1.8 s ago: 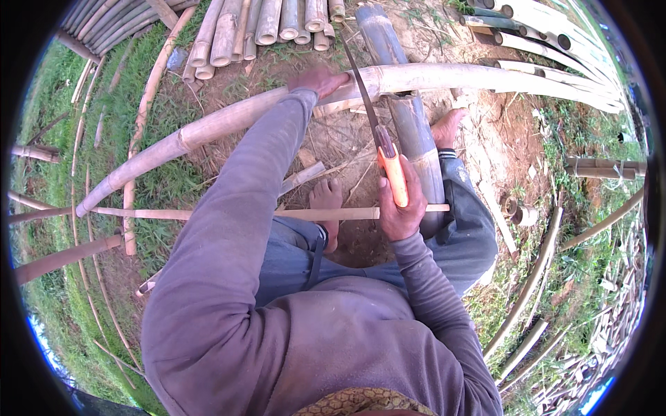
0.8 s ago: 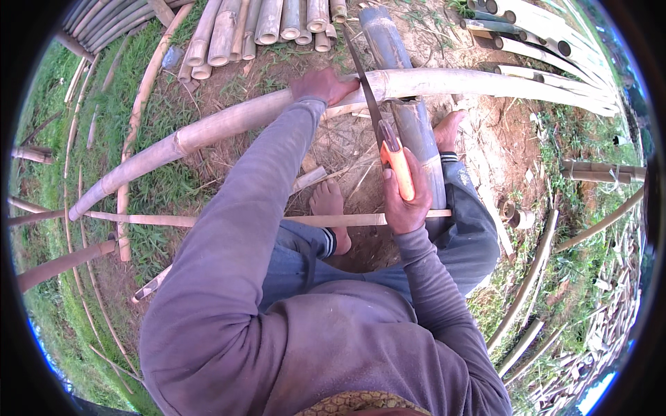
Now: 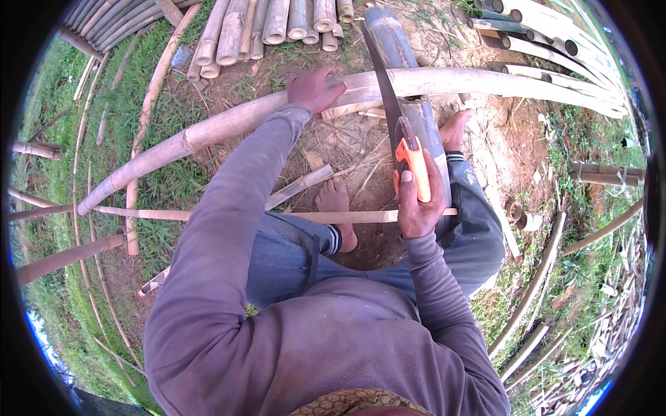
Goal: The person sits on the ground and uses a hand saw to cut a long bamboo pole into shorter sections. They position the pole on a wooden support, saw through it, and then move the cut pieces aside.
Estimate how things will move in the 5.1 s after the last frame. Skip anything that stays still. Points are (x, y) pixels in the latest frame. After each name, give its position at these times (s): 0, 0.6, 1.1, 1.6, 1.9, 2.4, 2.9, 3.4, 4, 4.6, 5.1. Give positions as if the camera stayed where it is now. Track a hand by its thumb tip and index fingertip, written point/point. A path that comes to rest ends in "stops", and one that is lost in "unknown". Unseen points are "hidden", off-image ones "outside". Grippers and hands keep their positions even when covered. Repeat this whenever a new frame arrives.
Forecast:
hand saw with orange handle: (402, 125) (390, 139) (383, 101) (378, 104) (377, 107) (401, 181) (382, 95) (409, 125) (420, 192) (410, 115) (416, 140)
long bamboo pole: (395, 82) (392, 81) (397, 82) (394, 82) (394, 81) (384, 85) (404, 84) (416, 105) (412, 102) (426, 102) (417, 101)
left hand: (346, 88)/(332, 73) (363, 79)/(336, 78) (365, 81)/(338, 77) (362, 86)/(338, 76) (292, 121)/(291, 76) (283, 124)/(277, 95) (282, 126)/(280, 95) (310, 141)/(306, 108) (319, 139)/(313, 111) stops
right hand: (404, 172)/(422, 150) (395, 189)/(413, 165) (387, 145)/(403, 123) (376, 152)/(398, 128) (373, 154)/(391, 137) (405, 228)/(412, 219) (378, 134)/(395, 127) (411, 169)/(420, 163) (423, 238)/(430, 232) (417, 159)/(424, 156) (422, 183)/(427, 181)

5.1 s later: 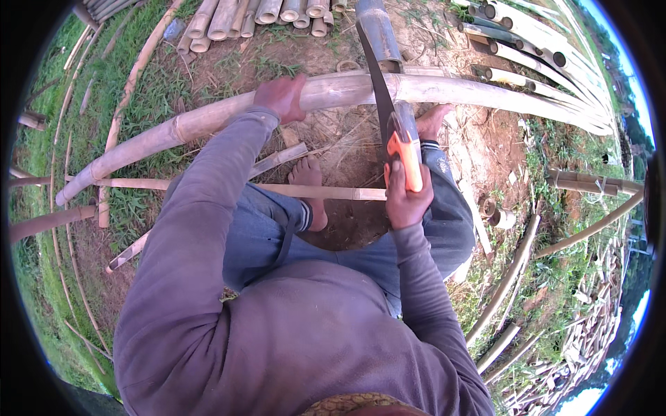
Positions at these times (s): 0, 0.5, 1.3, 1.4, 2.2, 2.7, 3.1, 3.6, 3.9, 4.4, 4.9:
hand saw with orange handle: (394, 120) (395, 154) (398, 190) (400, 200) (391, 93) (394, 144) (404, 186) (399, 178) (385, 70) (387, 79) (388, 87)
long bamboo pole: (400, 88) (394, 88) (394, 87) (395, 88) (403, 88) (394, 87) (394, 86) (393, 86) (414, 87) stops
right hand: (397, 161)/(402, 160) (401, 194)/(404, 194) (403, 233)/(407, 231) (404, 239)/(407, 237) (381, 128)/(398, 118) (407, 199)/(413, 193) (411, 233)/(418, 224) (408, 226)/(412, 218) (393, 108)/(399, 109) (391, 120)/(399, 116) (392, 137)/(400, 136)

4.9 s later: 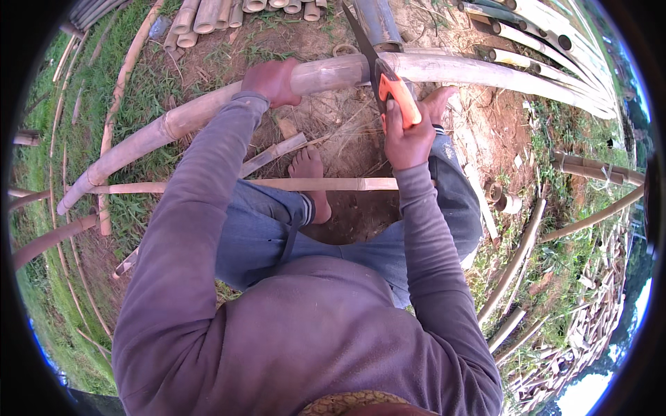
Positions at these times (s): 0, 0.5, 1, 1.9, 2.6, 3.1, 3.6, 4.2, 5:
hand saw with orange handle: (381, 71) (378, 75) (382, 94) (396, 166) (383, 73) (405, 177) (400, 183) (399, 177) (372, 65)
long bamboo pole: (404, 68) (395, 65) (393, 64) (385, 60) (398, 69) (390, 65) stops
left hand: (293, 99)/(291, 69) (293, 101)/(289, 72) (290, 99)/(286, 71) (287, 97)/(282, 70) (305, 101)/(304, 66) (318, 93)/(311, 67) (316, 94)/(310, 65) (318, 93)/(312, 67) (317, 94)/(311, 62)
right hand: (389, 124)/(397, 121) (392, 128)/(398, 127) (391, 143)/(398, 139) (406, 215)/(413, 205) (387, 117)/(393, 113) (411, 221)/(429, 199) (401, 230)/(422, 208) (399, 217)/(417, 195) (371, 97)/(388, 81)

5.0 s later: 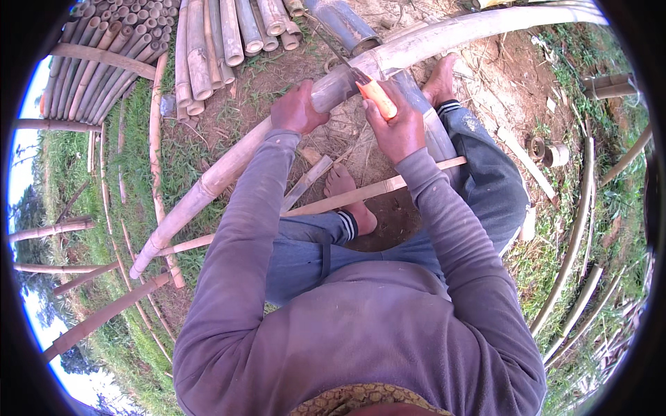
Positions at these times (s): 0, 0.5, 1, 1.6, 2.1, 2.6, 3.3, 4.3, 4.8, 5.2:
hand saw with orange handle: (356, 75) (423, 176) (423, 181) (423, 185) (423, 187) (423, 187) (379, 101) (384, 119) (363, 130) (363, 130)
long bamboo pole: (381, 60) (389, 73) (391, 71) (393, 74) (389, 74) (387, 73) (392, 69) (455, 54) (506, 37) (506, 37)
cut bamboo section: hidden hidden hidden hidden hidden hidden hidden (233, 168) (237, 173) (268, 174)
left hand: (327, 116)/(310, 89) (329, 124)/(317, 100) (330, 126)/(317, 102) (330, 124)/(318, 101) (330, 124)/(315, 99) (328, 125)/(315, 100) (329, 120)/(317, 95) (325, 122)/(313, 92) (332, 136)/(315, 95) (202, 192)/(180, 211)
right hand: (367, 106)/(379, 83) (438, 225)/(453, 192) (433, 227)/(447, 215) (429, 222)/(440, 211) (431, 228)/(441, 216) (433, 238)/(444, 226) (394, 148)/(406, 145) (397, 162)/(409, 160) (383, 144)/(377, 99) (454, 94)/(435, 49)

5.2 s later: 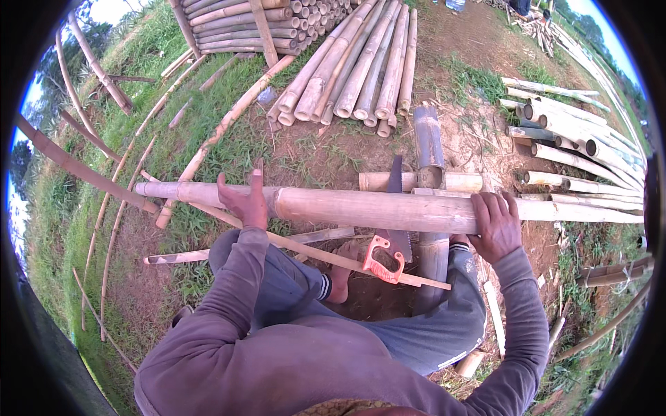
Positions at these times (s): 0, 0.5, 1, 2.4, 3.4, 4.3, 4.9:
long bamboo pole: (536, 210) (536, 210) (536, 210) (536, 210) (536, 210) (543, 210) (520, 202)
cut bamboo section: (312, 206) (361, 223) (435, 180) (367, 64) stops
left hand: (267, 178)/(237, 175) (337, 193)/(345, 198) (435, 139)/(428, 142) (353, 141)/(335, 127) (308, 183)/(312, 165) (434, 216)/(445, 185) (394, 208)/(409, 177)
right hand: (471, 231)/(477, 196) (544, 334)/(559, 315) (474, 400)/(505, 379) (424, 302)/(435, 289) (462, 293)/(473, 290) (456, 297)/(471, 294) (458, 296)/(473, 294)

